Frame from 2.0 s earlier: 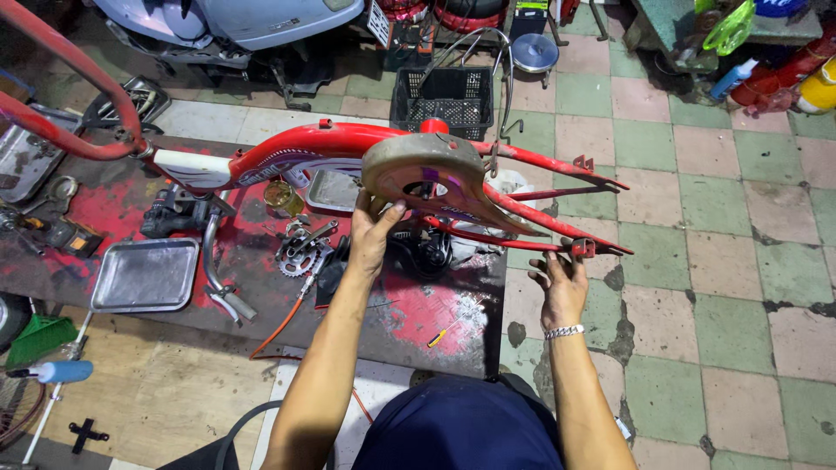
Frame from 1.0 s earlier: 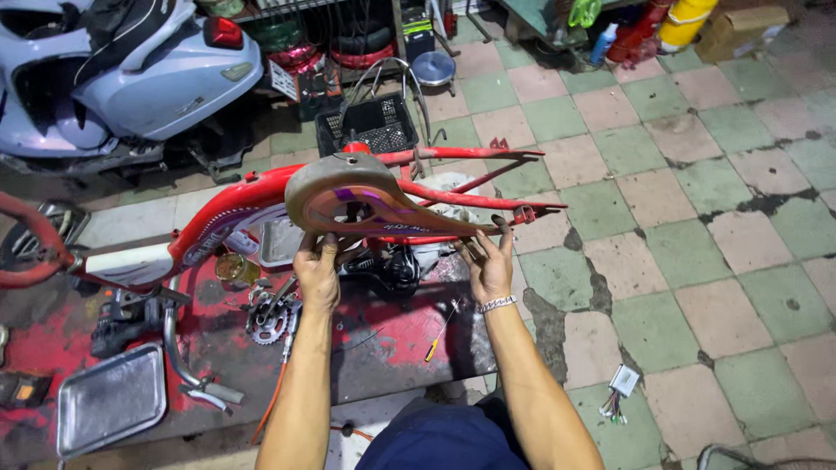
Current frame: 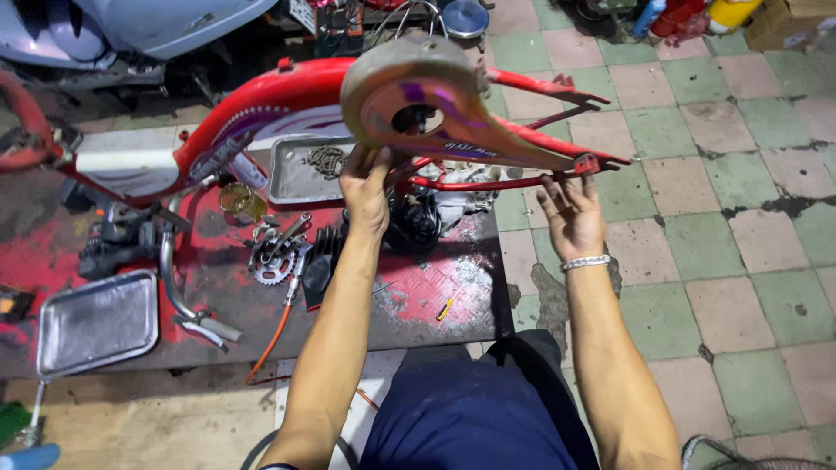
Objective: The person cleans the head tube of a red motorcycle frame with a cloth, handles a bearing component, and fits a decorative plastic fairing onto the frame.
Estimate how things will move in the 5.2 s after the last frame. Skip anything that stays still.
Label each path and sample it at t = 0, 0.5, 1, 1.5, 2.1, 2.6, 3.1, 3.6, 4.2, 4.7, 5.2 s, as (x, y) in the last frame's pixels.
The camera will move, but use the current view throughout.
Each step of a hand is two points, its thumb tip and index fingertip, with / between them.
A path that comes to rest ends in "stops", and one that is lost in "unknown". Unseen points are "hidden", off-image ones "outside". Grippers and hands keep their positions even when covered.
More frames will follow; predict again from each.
orange plastic chain guard: (438, 115) (448, 119) (448, 123) (447, 107) (438, 129) (432, 131) (436, 138) (453, 177) (421, 301) (364, 297) (357, 321)
left hand: (385, 153)/(380, 135) (370, 150)/(368, 129) (370, 156)/(364, 131) (373, 146)/(369, 123) (383, 154)/(381, 137) (380, 158)/(377, 138) (380, 161)/(376, 141) (376, 224)/(369, 202) (367, 341)/(363, 332) (333, 320)/(337, 320) (386, 374)/(399, 355)
right hand: (571, 189)/(583, 163) (564, 204)/(574, 174) (561, 206)/(578, 176) (566, 190)/(567, 168) (576, 177)/(575, 160) (572, 182)/(572, 161) (571, 179)/(569, 165) (584, 238)/(566, 229) (556, 286)/(543, 289) (458, 269)/(463, 265) (393, 389)/(368, 366)

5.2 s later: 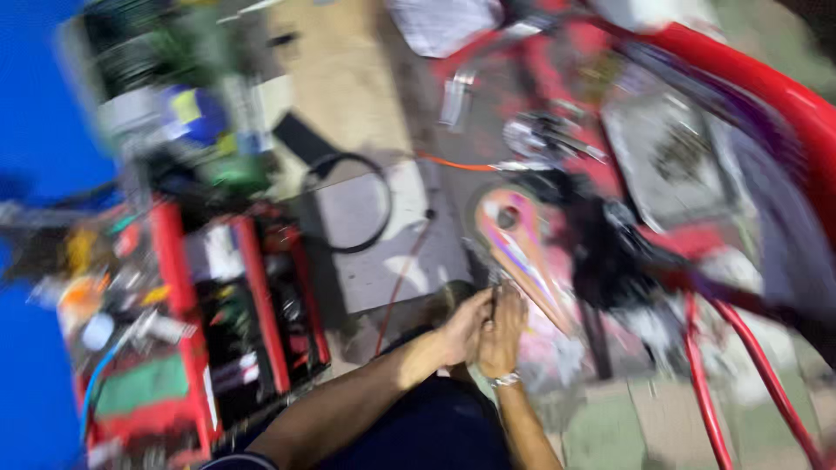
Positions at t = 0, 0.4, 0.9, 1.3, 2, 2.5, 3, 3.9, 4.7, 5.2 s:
heavy steel hammer: hidden hidden hidden hidden hidden (157, 173) (220, 116) (323, 277) (422, 319) (559, 374)
black metal socket: hidden hidden hidden hidden hidden hidden hidden outside (379, 260) (593, 184)
left hand: (492, 295)/(511, 300) (329, 335)/(312, 305) (227, 280)/(236, 279) (194, 219)/(205, 219) (231, 200)/(242, 204) (163, 187)/(174, 190) (197, 305)/(201, 306) outside (373, 281)/(391, 263) (735, 167)/(738, 109)
right hand: (490, 316)/(501, 283) (368, 298)/(358, 304) (322, 233)/(323, 237) (223, 153)/(229, 157) (206, 210)/(196, 224) (176, 165)/(172, 167) (233, 189)/(225, 179) (366, 281)/(366, 257) (411, 342)/(431, 314) (524, 361)/(553, 356)

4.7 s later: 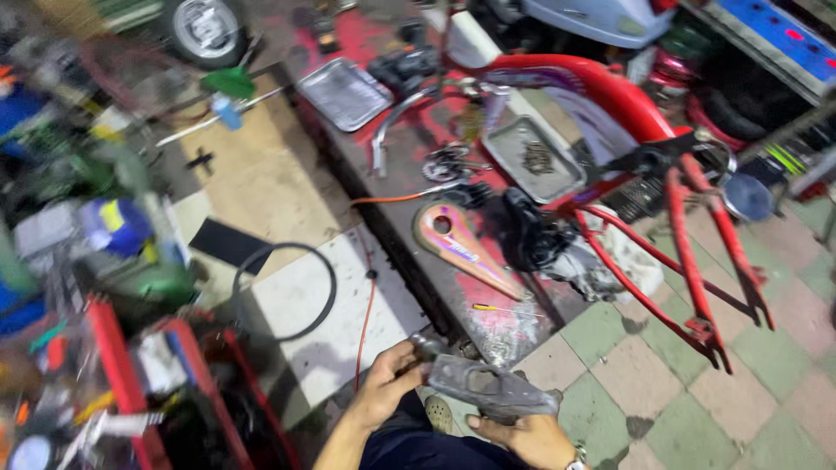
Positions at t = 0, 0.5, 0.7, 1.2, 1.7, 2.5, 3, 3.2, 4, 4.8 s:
heavy steel hammer: (490, 388) (610, 410) (618, 405) (662, 384) (658, 371) (536, 355) (573, 335) (591, 330) (598, 277) hidden
black metal socket: (425, 347) (589, 239) (664, 190) (662, 193) (663, 202) (666, 207) (664, 203) (661, 202) (654, 197) hidden
left hand: (426, 369)/(435, 347) (674, 210)/(660, 176) (684, 201)/(669, 172) (685, 195)/(662, 178) (693, 203)/(665, 166) (688, 208)/(675, 174) (692, 201)/(668, 172) (688, 193)/(663, 179) (673, 182)/(655, 179) (562, 230)/(558, 234)
right hand: (472, 424)/(478, 390) (567, 415)/(587, 403) (585, 412)/(603, 400) (615, 404)/(623, 384) (617, 397)/(620, 372) (531, 332)/(535, 309) (526, 280)/(531, 264) (553, 297)/(557, 286) (702, 187)/(708, 182) (710, 196)/(727, 183)

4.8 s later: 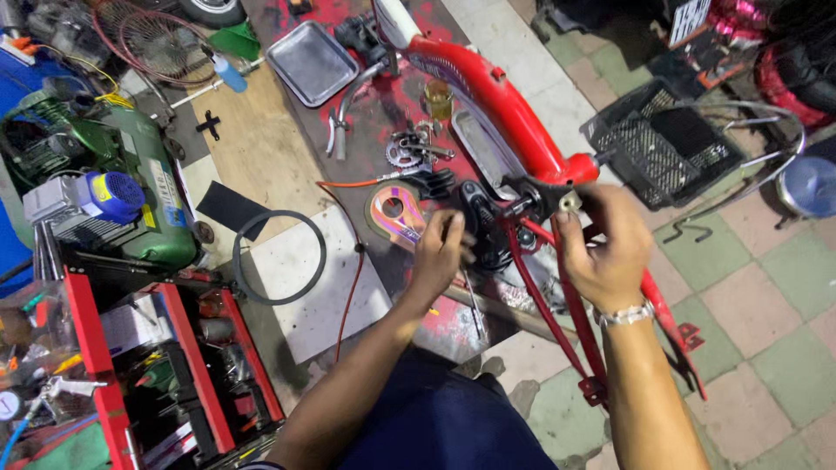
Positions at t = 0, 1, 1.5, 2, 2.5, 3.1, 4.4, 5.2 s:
heavy steel hammer: hidden (437, 278) (443, 294) (556, 355) (636, 454) outside outside outside
long metal punch rod: (472, 303) (472, 303) (483, 283) (526, 440) (558, 290) (584, 272) (583, 266) (525, 307)
left hand: (461, 225)/(464, 226) (437, 291)/(429, 287) (452, 218)/(456, 233) (546, 443)/(513, 409) outside/(593, 433) (661, 415)/(623, 393) (659, 391)/(618, 376) (553, 355)/(524, 342)
right hand: (571, 207)/(591, 192) (449, 307)/(459, 279) (447, 312)/(464, 290) (510, 385)/(526, 363) (563, 416)/(574, 400) (574, 463)/(578, 458) outside outside/(627, 453)

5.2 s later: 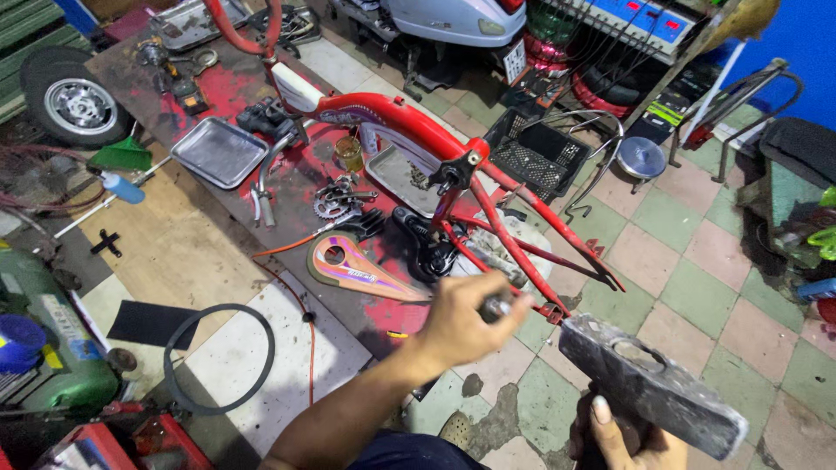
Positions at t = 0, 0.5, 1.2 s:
heavy steel hammer: (649, 383) (649, 374) (707, 338)
long metal punch rod: (491, 303) (554, 275) (562, 210)
left hand: (530, 301)/(505, 302) (597, 253)/(564, 259) (618, 195)/(599, 191)
right hand: (595, 405)/(612, 373) (592, 395)/(602, 373) (659, 372)/(660, 316)

